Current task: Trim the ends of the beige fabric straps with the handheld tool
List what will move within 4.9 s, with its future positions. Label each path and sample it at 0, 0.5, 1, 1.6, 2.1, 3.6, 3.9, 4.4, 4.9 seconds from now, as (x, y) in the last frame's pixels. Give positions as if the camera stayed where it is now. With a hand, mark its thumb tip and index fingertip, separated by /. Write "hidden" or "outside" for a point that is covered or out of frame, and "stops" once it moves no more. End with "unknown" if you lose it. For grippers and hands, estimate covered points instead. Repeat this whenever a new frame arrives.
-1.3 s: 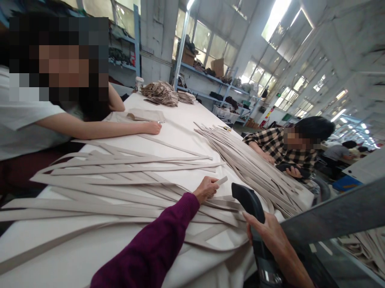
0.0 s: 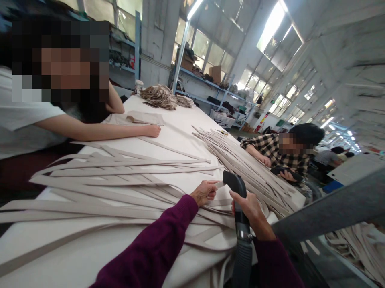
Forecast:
black handheld thread trimmer with hose: (241, 204) (249, 205) (245, 208) (242, 209) (240, 204) (243, 208) (239, 205) (242, 206) (247, 208)
long beige fabric strap: (217, 186) (220, 185) (218, 184) (212, 178) (216, 187) (212, 183) (214, 188) (216, 190) (219, 192)
left hand: (219, 191)/(224, 183) (220, 190)/(225, 183) (223, 184)/(223, 184) (218, 182)/(219, 181) (223, 190)/(228, 184) (215, 178)/(217, 179) (219, 183)/(222, 185) (221, 183)/(226, 185) (226, 188)/(231, 189)
right hand: (231, 192)/(233, 204) (238, 190)/(241, 202) (235, 200)/(240, 216) (232, 203)/(236, 221) (230, 194)/(233, 205) (233, 202)/(237, 217) (228, 195)/(231, 206) (231, 197)/(235, 210) (237, 199)/(242, 214)

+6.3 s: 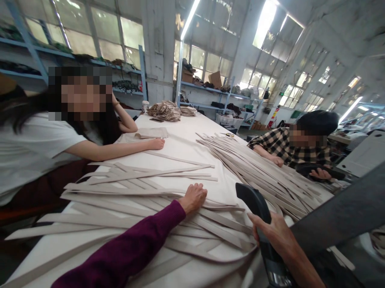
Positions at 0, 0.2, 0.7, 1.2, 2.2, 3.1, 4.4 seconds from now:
black handheld thread trimmer with hose: (262, 218) (262, 221) (263, 223) (247, 218) (248, 216) (261, 223) (238, 215)
long beige fabric strap: hidden (225, 205) (226, 201) (219, 192) (219, 189) (224, 209) hidden
left hand: (205, 196)/(204, 196) (222, 209)/(218, 203) (222, 201)/(224, 199) (225, 192)/(222, 195) (225, 190)/(224, 193) (209, 210)/(213, 207) (215, 194)/(214, 182)
right hand: (248, 212)/(256, 233) (249, 212)/(256, 234) (250, 215)/(257, 237) (236, 211)/(241, 230) (236, 213)/(243, 232) (248, 216)/(256, 237) (225, 212)/(232, 222)

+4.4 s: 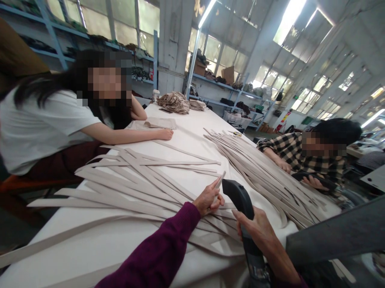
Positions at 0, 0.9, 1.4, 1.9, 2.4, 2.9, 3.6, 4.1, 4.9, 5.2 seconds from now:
black handheld thread trimmer with hose: (246, 214) (252, 210) (244, 205) (243, 203) (240, 207) (242, 201) (245, 201) (250, 200) (248, 204) (241, 209)
long beige fabric strap: (219, 182) (218, 181) (218, 186) (216, 183) (214, 180) (216, 181) (217, 181) (216, 180) (217, 183) (217, 190)
left hand: (223, 191)/(222, 179) (219, 190)/(221, 177) (223, 195)/(224, 179) (223, 185)/(222, 175) (220, 181)/(218, 173) (221, 183)/(220, 174) (223, 184)/(222, 175) (222, 186)/(224, 178) (223, 191)/(222, 177) (225, 197)/(226, 181)
right hand: (233, 209)/(239, 219) (239, 199)/(243, 214) (232, 193)/(237, 206) (231, 193)/(236, 204) (228, 196)/(234, 209) (229, 192)/(234, 204) (231, 191)/(237, 203) (237, 188)/(241, 197) (234, 191)/(239, 200) (227, 195)/(232, 206)

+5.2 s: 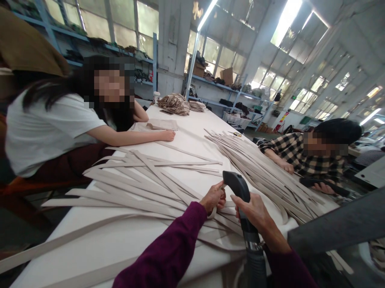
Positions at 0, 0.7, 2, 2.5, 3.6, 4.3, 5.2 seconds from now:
black handheld thread trimmer with hose: (244, 204) (244, 204) (264, 207) (246, 210) (246, 198) (249, 197) (249, 204)
long beige fabric strap: (220, 188) (216, 183) (220, 178) hidden hidden hidden hidden
left hand: (228, 194)/(228, 179) (224, 187)/(223, 181) (215, 177)/(216, 180) (222, 188)/(226, 186) (226, 184)/(229, 182) (223, 178)/(225, 184) (227, 190)/(232, 181)
right hand: (230, 191)/(235, 202) (231, 195)/(237, 204) (251, 199)/(257, 211) (235, 204)/(240, 218) (234, 183)/(238, 191) (236, 184)/(240, 192) (237, 193)/(241, 205)

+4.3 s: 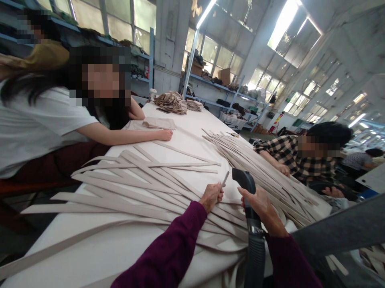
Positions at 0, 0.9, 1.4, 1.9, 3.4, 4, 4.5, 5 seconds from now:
black handheld thread trimmer with hose: (251, 202) (251, 209) (263, 213) (254, 213) (273, 224) (256, 213) (244, 198) (242, 203)
long beige fabric strap: (224, 182) (225, 188) (229, 192) (231, 198) (211, 175) hidden hidden hidden
left hand: (224, 181)/(225, 188) (228, 195)/(233, 184) (229, 197)/(234, 194) (233, 202)/(239, 197) (206, 174)/(204, 176) (223, 183)/(222, 181) (227, 187)/(230, 181) unknown
right hand: (238, 188)/(242, 196) (239, 198)/(243, 210) (251, 202)/(256, 215) (242, 202)/(246, 214) (262, 214)/(263, 222) (246, 206)/(250, 218) (232, 190)/(236, 199) (230, 190)/(236, 200)

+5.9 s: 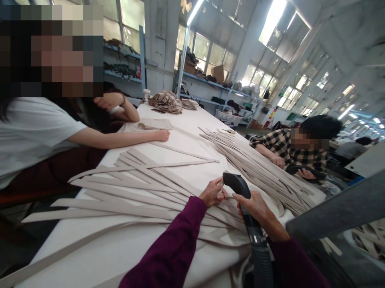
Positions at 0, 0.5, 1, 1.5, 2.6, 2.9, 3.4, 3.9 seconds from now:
black handheld thread trimmer with hose: (245, 205) (253, 197) (252, 202) (247, 197) (242, 197) (242, 189) (255, 193) (253, 199)
left hand: (227, 181)/(231, 178) (226, 183)/(227, 179) (226, 182)/(228, 181) (226, 180)/(229, 181) (224, 178)/(227, 179) (224, 178)/(228, 178) (220, 175)/(225, 179) (225, 181)/(225, 180)
right hand: (233, 194)/(237, 204) (241, 186)/(244, 196) (242, 197)/(245, 206) (237, 189)/(241, 199) (232, 192)/(235, 203) (233, 180)/(236, 190) (245, 189)/(249, 198) (242, 194)/(246, 206)

